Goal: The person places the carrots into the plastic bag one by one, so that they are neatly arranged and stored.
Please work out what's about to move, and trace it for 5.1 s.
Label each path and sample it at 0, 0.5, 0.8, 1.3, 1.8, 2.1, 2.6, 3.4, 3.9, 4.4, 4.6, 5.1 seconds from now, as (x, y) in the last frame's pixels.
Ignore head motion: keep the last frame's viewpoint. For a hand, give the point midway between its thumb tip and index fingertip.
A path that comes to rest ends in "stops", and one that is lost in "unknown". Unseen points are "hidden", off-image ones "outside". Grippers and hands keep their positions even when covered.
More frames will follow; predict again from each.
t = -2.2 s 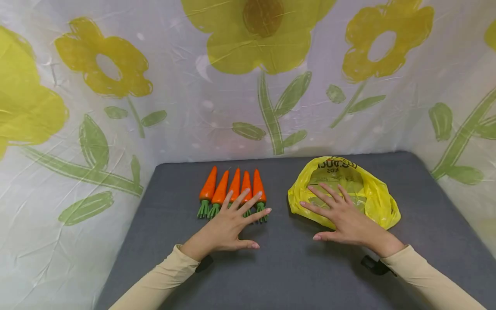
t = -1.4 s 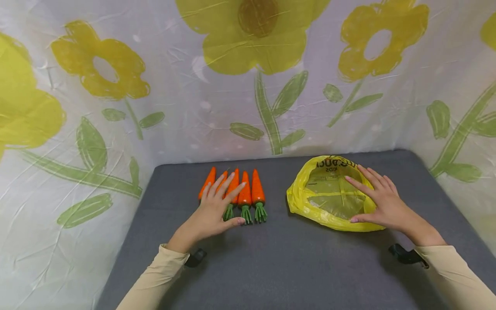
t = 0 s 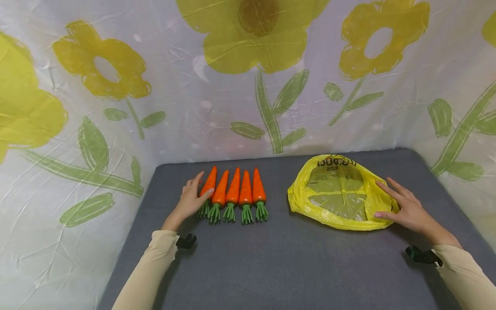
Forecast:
orange toy carrot: (208, 190) (208, 190) (208, 190) (208, 190) (207, 188) (206, 189) (205, 188) (206, 183) (204, 181) (211, 180) (214, 180) (222, 179)
left hand: (205, 180) (204, 183) (204, 183) (205, 187) (204, 186) (203, 185) (202, 185) (203, 180) (202, 178) (209, 177) (211, 176) (220, 175)

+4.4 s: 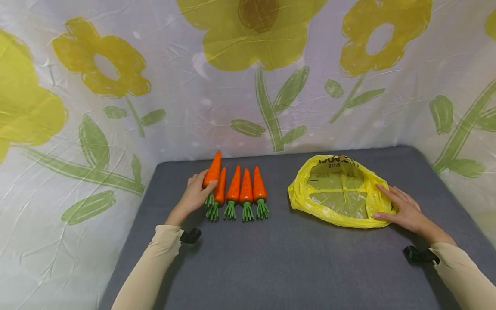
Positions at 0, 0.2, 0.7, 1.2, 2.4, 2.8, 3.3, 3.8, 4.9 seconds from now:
orange toy carrot: (212, 178) (214, 178) (222, 177) (231, 176) (253, 173) (262, 171) (274, 172) (286, 174) (307, 185)
left hand: (209, 175) (212, 174) (220, 173) (229, 172) (251, 169) (260, 168) (272, 169) (283, 172) (304, 184)

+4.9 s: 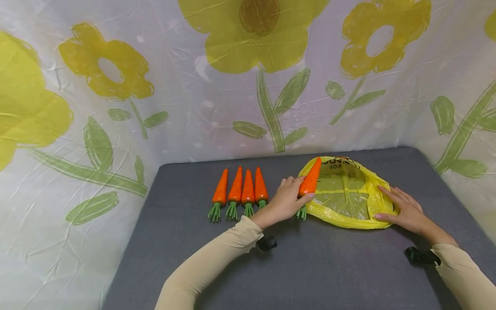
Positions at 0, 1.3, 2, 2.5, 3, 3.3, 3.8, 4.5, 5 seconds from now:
orange toy carrot: (308, 186) (335, 198) (344, 198) (350, 197) (355, 195) (358, 194) (361, 193) stops
left hand: (306, 185) (331, 196) (341, 197) (347, 199) (352, 198) (354, 196) (358, 190) (362, 189) (363, 190)

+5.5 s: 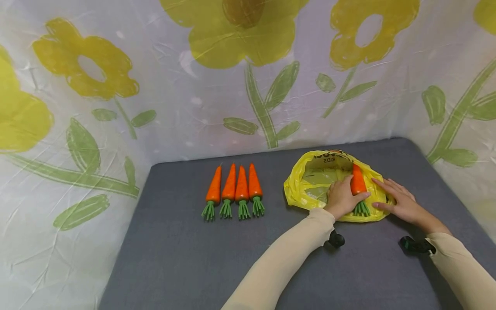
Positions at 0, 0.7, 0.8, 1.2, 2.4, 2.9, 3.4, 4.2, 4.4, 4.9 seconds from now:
left hand: (357, 183) (360, 183) (360, 183) (359, 185) (357, 180) (359, 189) (337, 203) (255, 179) (239, 174) (210, 172)

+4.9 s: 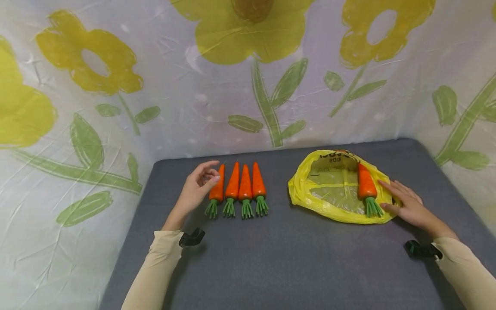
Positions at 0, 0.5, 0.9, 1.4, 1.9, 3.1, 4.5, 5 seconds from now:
orange toy carrot: (217, 189) (217, 189) (217, 189) (217, 189) (217, 189) (215, 188) (229, 178) (236, 176)
left hand: (214, 170) (211, 173) (210, 176) (210, 183) (213, 185) (213, 184) (226, 171) (233, 167)

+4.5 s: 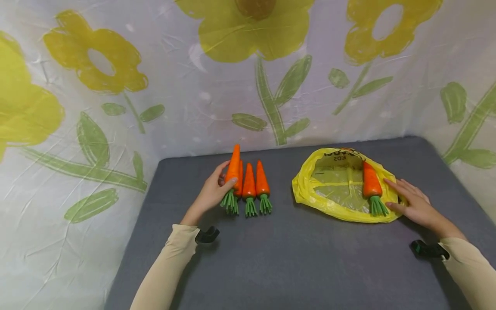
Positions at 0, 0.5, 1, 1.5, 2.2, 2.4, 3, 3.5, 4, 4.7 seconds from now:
orange toy carrot: (233, 177) (240, 175) (258, 175) (278, 173) (305, 176) (312, 178) (331, 187) (345, 196) (350, 194) (355, 186)
left hand: (229, 170) (237, 166) (255, 166) (276, 165) (302, 168) (311, 171) (330, 181) (343, 189) (347, 187) (354, 180)

